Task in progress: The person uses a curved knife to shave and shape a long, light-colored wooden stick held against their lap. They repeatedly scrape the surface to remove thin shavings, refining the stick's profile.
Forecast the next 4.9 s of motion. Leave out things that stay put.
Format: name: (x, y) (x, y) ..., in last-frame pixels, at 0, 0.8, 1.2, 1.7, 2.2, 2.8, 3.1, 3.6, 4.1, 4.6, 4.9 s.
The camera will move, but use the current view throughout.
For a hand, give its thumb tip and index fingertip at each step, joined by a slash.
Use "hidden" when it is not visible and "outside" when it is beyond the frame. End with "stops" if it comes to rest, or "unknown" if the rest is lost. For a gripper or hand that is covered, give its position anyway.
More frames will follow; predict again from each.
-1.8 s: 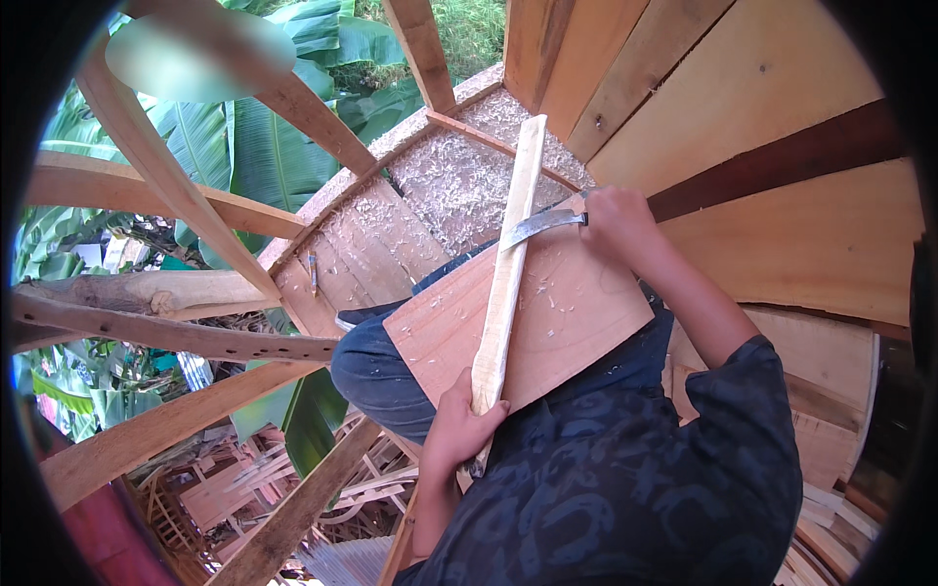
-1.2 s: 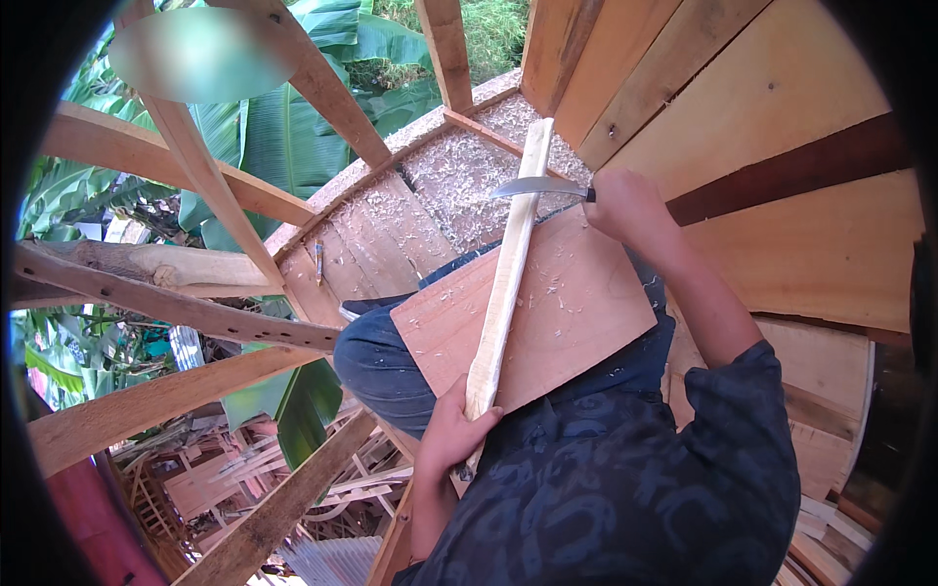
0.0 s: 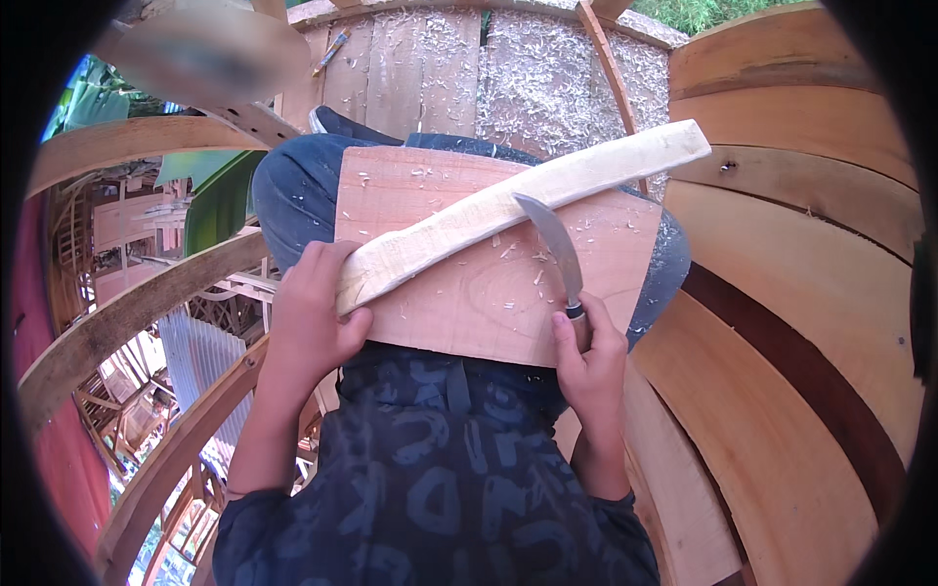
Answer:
long pale wooden stick: (491, 209) (496, 244) (496, 246) (500, 245) (497, 250) (489, 254) (497, 245) (490, 237) (477, 254) (489, 240) (494, 244)
curved knife: (561, 249) (551, 254) (535, 267) (655, 228) (566, 238) (549, 251) (655, 184) (532, 248) (534, 245) (644, 190) (567, 221)
left hand: (361, 308)/(358, 251) (404, 363)/(387, 322) (408, 362)/(394, 317) (405, 366)/(392, 319) (411, 366)/(393, 322) (403, 364)/(391, 321) (399, 364)/(389, 323) (392, 362)/(388, 318) (387, 360)/(389, 315) (389, 359)/(390, 317) (405, 360)/(394, 319)
right hand: (549, 319)/(563, 299) (569, 300)/(587, 311) (551, 305)/(584, 325) (639, 271)/(652, 296) (578, 273)/(616, 295) (557, 285)/(598, 308) (628, 237)/(650, 266) (545, 280)/(595, 301) (559, 267)/(605, 291) (640, 234)/(656, 264) (590, 239)/(634, 270)

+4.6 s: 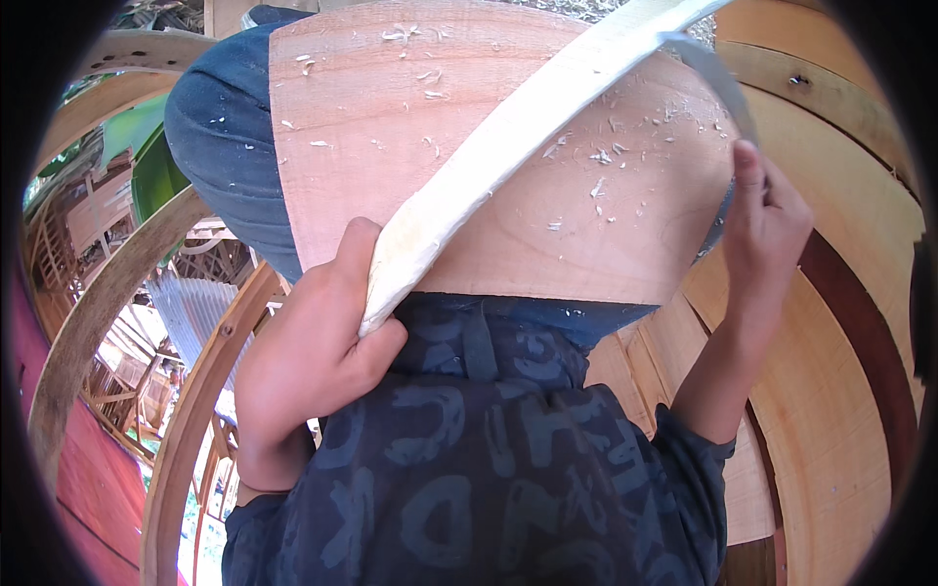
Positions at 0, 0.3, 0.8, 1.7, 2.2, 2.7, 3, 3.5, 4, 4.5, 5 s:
long pale wooden stick: (513, 132) (521, 138) (521, 150) (552, 130) (545, 133) (538, 131) (550, 135) (545, 144) (528, 166) (529, 173) (549, 157)
curved knife: (724, 85) (620, 110) (611, 142) (761, 94) (666, 103) (612, 146) (750, 122) (741, 95) (585, 142) (574, 149) (761, 86)
left hand: (384, 319)/(376, 258) (407, 316)/(383, 261) (417, 314)/(385, 261) (437, 312)/(398, 248) (434, 311)/(395, 243) (434, 312)/(394, 254) (437, 316)/(398, 259) (451, 307)/(399, 260) (460, 299)/(410, 256) (464, 308)/(406, 268) (443, 325)/(394, 278)
right hand: (724, 140)/(730, 179) (659, 138)/(704, 182) (647, 174)/(695, 211) (758, 132)/(766, 185) (685, 141)/(721, 187) (645, 171)/(699, 207) (750, 172)/(756, 217) (752, 155)/(756, 197) (609, 179)/(674, 208) (617, 185)/(679, 218) (742, 127)/(758, 188)

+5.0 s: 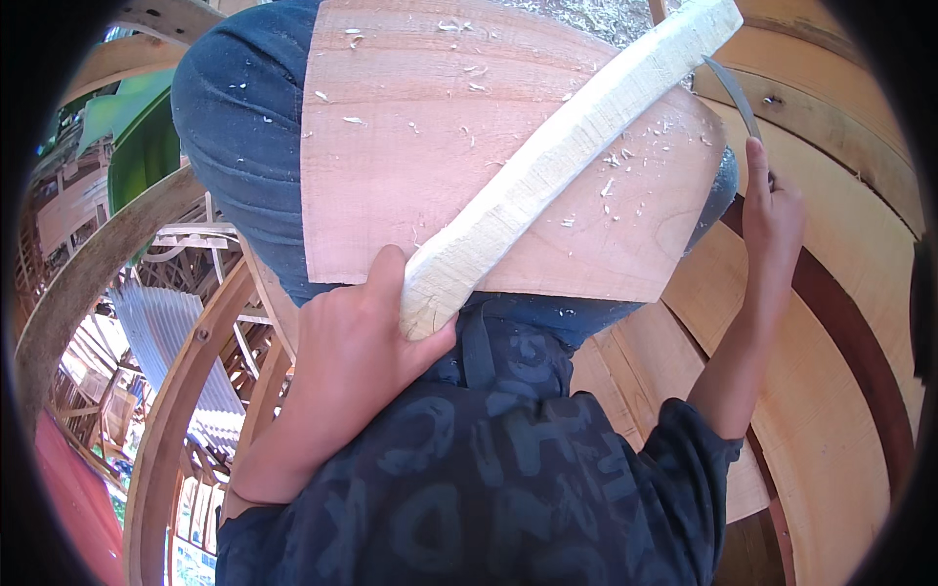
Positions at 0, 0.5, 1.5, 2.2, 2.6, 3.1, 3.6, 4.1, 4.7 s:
long pale wooden stick: (554, 155) (544, 159) (542, 157) (535, 137) (500, 145) (479, 34) (501, 27) (544, 31) (585, 54)
curved knife: (739, 100) (730, 90) (647, 81) (661, 81) (726, 87) (703, 96) (710, 78) (657, 102) (683, 63)
left hand: (447, 318)/(397, 270) (436, 320)/(390, 274) (425, 323)/(388, 275) (414, 316)/(375, 272) (383, 320)/(354, 280) (334, 249)/(291, 213) (336, 242)/(301, 219) (387, 207)/(355, 172) (424, 207)/(398, 176)
right hand: (721, 135)/(732, 188) (722, 124)/(732, 179) (648, 121)/(693, 170) (678, 117)/(705, 169) (720, 126)/(712, 165) (690, 131)/(685, 151) (700, 118)/(684, 153) (677, 141)/(661, 177) (683, 97)/(685, 142)

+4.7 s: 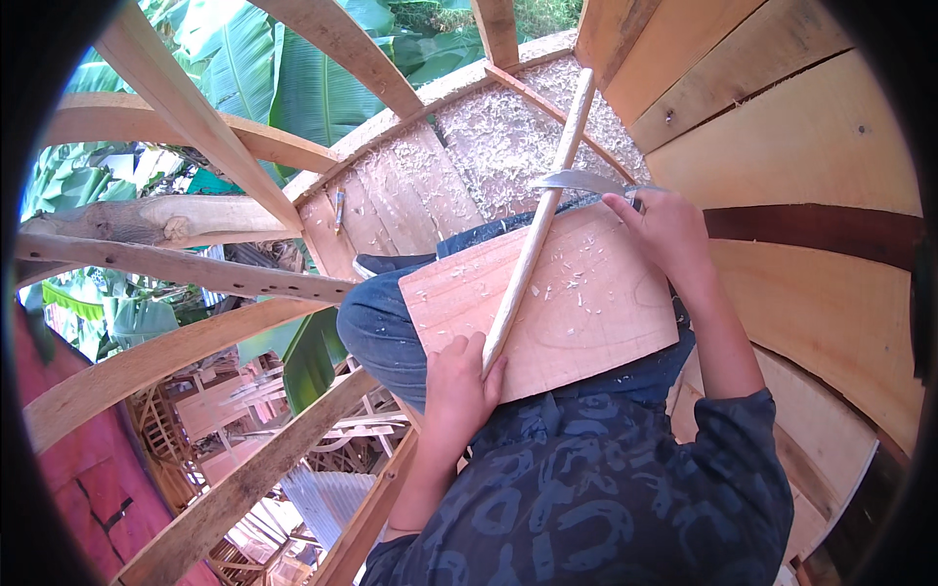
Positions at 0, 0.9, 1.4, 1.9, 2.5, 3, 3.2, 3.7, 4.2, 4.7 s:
long pale wooden stick: (539, 227) (549, 226) (554, 225) (554, 214) (552, 221) (556, 230) (558, 221) (548, 237) (547, 253) (547, 264)
curved knife: (589, 182) (551, 267) (598, 192) (573, 224) (587, 184) (580, 211) (594, 177) (581, 271) (607, 215) (599, 232)
left hand: (502, 362)/(482, 350) (507, 359)/(491, 352) (506, 366)/(496, 355) (507, 361)/(490, 348) (510, 358)/(492, 343) (511, 357)/(497, 350) (511, 362)/(499, 349) (499, 379)/(490, 351) (520, 390)/(503, 363) (527, 395)/(510, 370)
right hand: (597, 211)/(635, 224) (578, 262)/(622, 265) (610, 216)/(650, 232) (590, 240)/(633, 249) (599, 209)/(640, 223) (597, 226)/(636, 235) (599, 217)/(637, 230) (595, 287)/(637, 292) (617, 243)/(656, 257) (609, 256)/(654, 258)

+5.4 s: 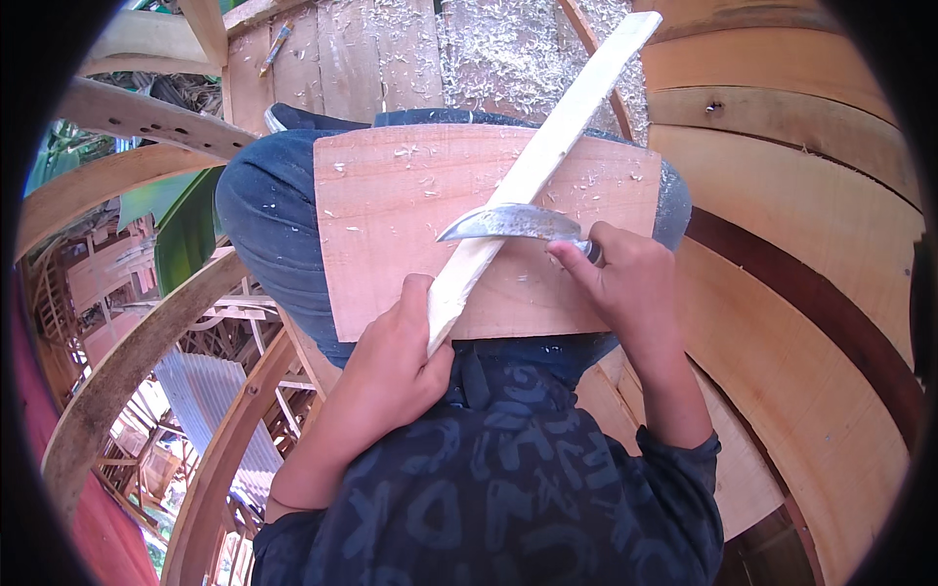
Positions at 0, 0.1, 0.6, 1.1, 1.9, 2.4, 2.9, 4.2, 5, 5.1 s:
long pale wooden stick: (525, 179) (518, 181) (520, 183) (503, 193) (508, 204) (513, 204) (510, 219) (520, 224) (516, 233) (519, 234)
curved knife: (525, 223) (572, 165) (516, 219) (556, 172) (667, 105) (529, 241) (614, 201) (547, 257) (607, 189) (652, 146)
left hand: (437, 339)/(428, 296) (435, 337)/(429, 293) (433, 340)/(430, 296) (430, 343)/(432, 295) (436, 363)/(431, 314) (445, 354)/(425, 295) (437, 366)/(424, 310) (449, 362)/(426, 305) (438, 374)/(431, 319) (439, 377)/(434, 325)
right hand: (556, 232)/(608, 249) (575, 203)/(619, 229) (539, 240)/(592, 242) (572, 196)/(620, 217) (673, 143)/(690, 190) (547, 265)/(597, 274) (625, 234)/(656, 260) (570, 270)/(622, 287) (605, 218)/(649, 239) (657, 181)/(685, 220)

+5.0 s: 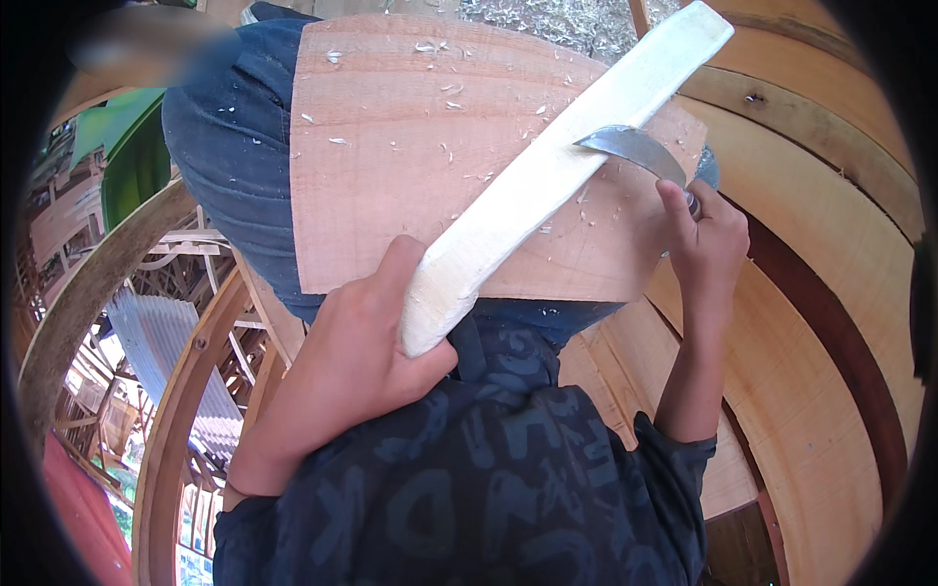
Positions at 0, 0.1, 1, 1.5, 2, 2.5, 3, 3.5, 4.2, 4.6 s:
long pale wooden stick: (545, 176) (549, 178) (546, 192) (543, 186) (532, 192) (522, 162) (546, 76) (535, 72) (572, 78) (569, 87)
curved knife: (645, 151) (696, 121) (713, 163) (703, 109) (617, 160) (656, 130) (619, 107) (627, 99) (607, 100) (591, 96)
left hand: (427, 336)/(425, 267) (429, 340)/(428, 275) (421, 348)/(437, 284) (431, 348)/(443, 275) (436, 345)/(451, 273) (413, 354)/(415, 274) (415, 250)/(379, 174) (382, 259)/(332, 192) (405, 248)/(383, 193) (409, 253)/(393, 198)
right hand: (643, 182)/(675, 214) (698, 157)/(710, 203) (710, 196)/(719, 234) (697, 154)/(717, 195) (625, 185)/(671, 212) (663, 165)/(668, 205) (633, 152)/(638, 189) (638, 145)/(637, 177) (628, 144)/(631, 175) (615, 130)/(638, 163)

